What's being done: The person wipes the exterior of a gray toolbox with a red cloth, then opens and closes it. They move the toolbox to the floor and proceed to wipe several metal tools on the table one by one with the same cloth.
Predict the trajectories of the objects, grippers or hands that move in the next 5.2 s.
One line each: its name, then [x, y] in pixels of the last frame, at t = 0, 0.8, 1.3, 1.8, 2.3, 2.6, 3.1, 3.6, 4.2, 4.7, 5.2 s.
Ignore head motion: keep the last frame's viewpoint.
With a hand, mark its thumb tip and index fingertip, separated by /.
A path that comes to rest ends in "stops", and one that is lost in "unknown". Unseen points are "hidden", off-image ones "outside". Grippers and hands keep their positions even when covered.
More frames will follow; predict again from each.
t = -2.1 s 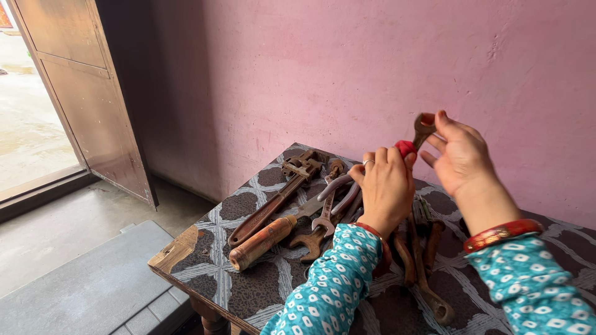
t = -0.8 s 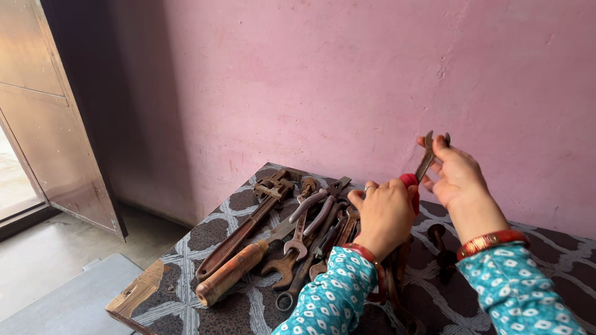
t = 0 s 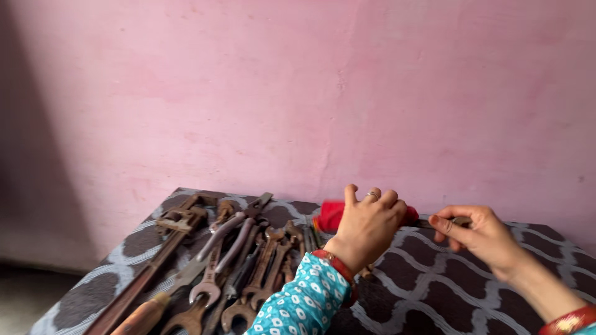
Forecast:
red cloth: [337, 215] [405, 246] [404, 246] [387, 234] [422, 252] [403, 233] [425, 233] [392, 220] [382, 222] [380, 233] [377, 234]
double open-ended metal wrench: [418, 222] [412, 217] [387, 217] [403, 227] [408, 217] [413, 229] [434, 222] [419, 221] [407, 231] [405, 234] [404, 236]
left hand: [387, 220]/[396, 211] [386, 214]/[397, 228] [395, 223]/[386, 226] [377, 216]/[374, 217] [425, 221]/[419, 228] [394, 197]/[393, 207] [430, 202]/[430, 211] [373, 177]/[372, 188] [379, 190]/[376, 187] [358, 196]/[358, 200] [380, 205]/[374, 189]
right hand: [430, 219]/[430, 233] [438, 236]/[427, 229] [418, 244]/[404, 233] [425, 246]/[417, 246] [439, 237]/[426, 231] [433, 244]/[426, 236] [453, 237]/[461, 229] [449, 240]/[457, 230] [426, 253]/[413, 236] [424, 250]/[415, 238] [416, 256]/[412, 242]

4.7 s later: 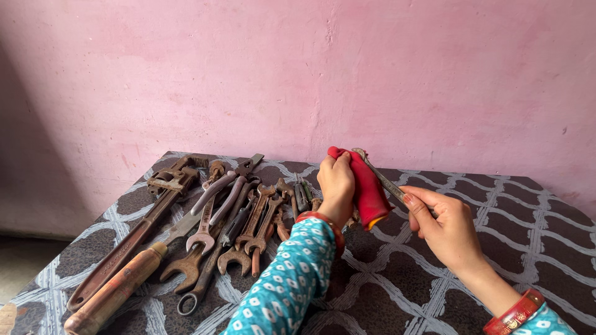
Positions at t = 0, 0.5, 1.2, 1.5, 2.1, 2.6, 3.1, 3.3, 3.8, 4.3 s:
red cloth: [366, 188] [362, 187] [394, 201] [397, 179] [406, 216] [419, 185] [417, 188] [415, 190] [432, 229] [390, 239]
double open-ended metal wrench: [389, 185] [388, 188] [388, 172] [393, 170] [445, 169] [453, 176] [447, 179] [450, 178] [479, 191] [479, 189]
left hand: [345, 153]/[345, 158] [366, 160]/[361, 144] [393, 161]/[395, 172] [397, 175]/[385, 185] [422, 183]/[417, 188] [402, 189]/[397, 181] [403, 204]/[406, 192] [401, 204]/[406, 195] [403, 181]/[409, 193] [389, 180]/[393, 177]
right hand: [406, 198]/[398, 189] [398, 205]/[396, 194] [411, 195]/[418, 185] [408, 205]/[419, 188] [433, 191]/[426, 181] [435, 185]/[432, 185] [435, 185]/[431, 187] [431, 187]/[428, 188] [442, 182]/[453, 189] [438, 180]/[452, 185]

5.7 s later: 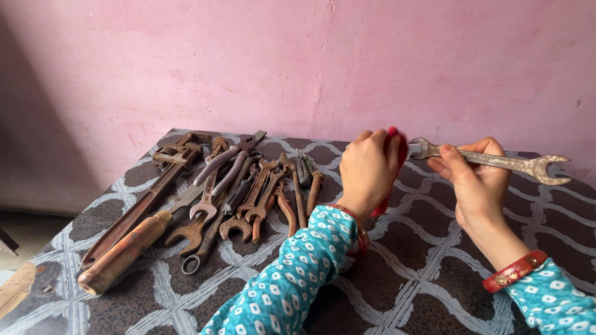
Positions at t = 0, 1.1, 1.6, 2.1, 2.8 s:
red cloth: [396, 163] [404, 173] [410, 180] [406, 210] [388, 172]
double open-ended metal wrench: [487, 160] [496, 154] [474, 153] [477, 160] [460, 154]
left hand: [394, 142]/[386, 151] [391, 137]/[387, 136] [403, 148]/[400, 147] [433, 170]/[428, 143] [427, 163]/[425, 149]
right hand: [445, 146]/[461, 152] [451, 138]/[467, 142] [433, 145]/[445, 149] [452, 157]/[454, 157] [496, 154]/[493, 154]

